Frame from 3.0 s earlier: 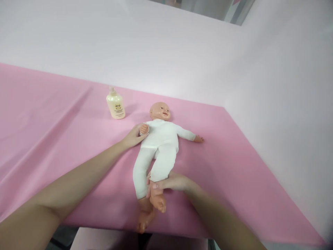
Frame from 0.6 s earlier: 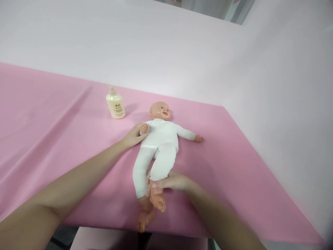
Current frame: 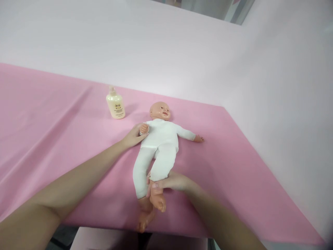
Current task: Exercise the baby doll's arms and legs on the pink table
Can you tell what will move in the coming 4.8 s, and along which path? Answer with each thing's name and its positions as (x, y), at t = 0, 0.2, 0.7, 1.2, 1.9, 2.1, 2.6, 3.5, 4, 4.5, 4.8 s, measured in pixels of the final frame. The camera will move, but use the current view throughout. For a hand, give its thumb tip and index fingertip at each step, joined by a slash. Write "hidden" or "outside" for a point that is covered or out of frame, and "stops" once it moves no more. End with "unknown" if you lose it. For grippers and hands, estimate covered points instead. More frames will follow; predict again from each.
left hand: (151, 132)/(149, 130) (151, 132)/(149, 130) (151, 132)/(148, 131) (139, 120)/(138, 122) (142, 121)/(140, 124) (145, 125)/(143, 127) (147, 127)/(144, 128) stops
right hand: (149, 188)/(148, 186) (149, 189)/(148, 187) (151, 188)/(148, 185) (173, 158)/(162, 164) (177, 151)/(166, 159) (172, 167)/(156, 170) (177, 215)/(152, 194) (179, 158)/(164, 167) (174, 152)/(162, 163) (165, 185)/(151, 188) (165, 194)/(147, 194)

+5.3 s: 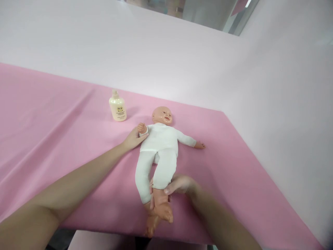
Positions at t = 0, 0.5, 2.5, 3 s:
right hand: (163, 196)/(152, 194) (162, 196)/(152, 199) (154, 198)/(148, 196) (152, 197)/(147, 198)

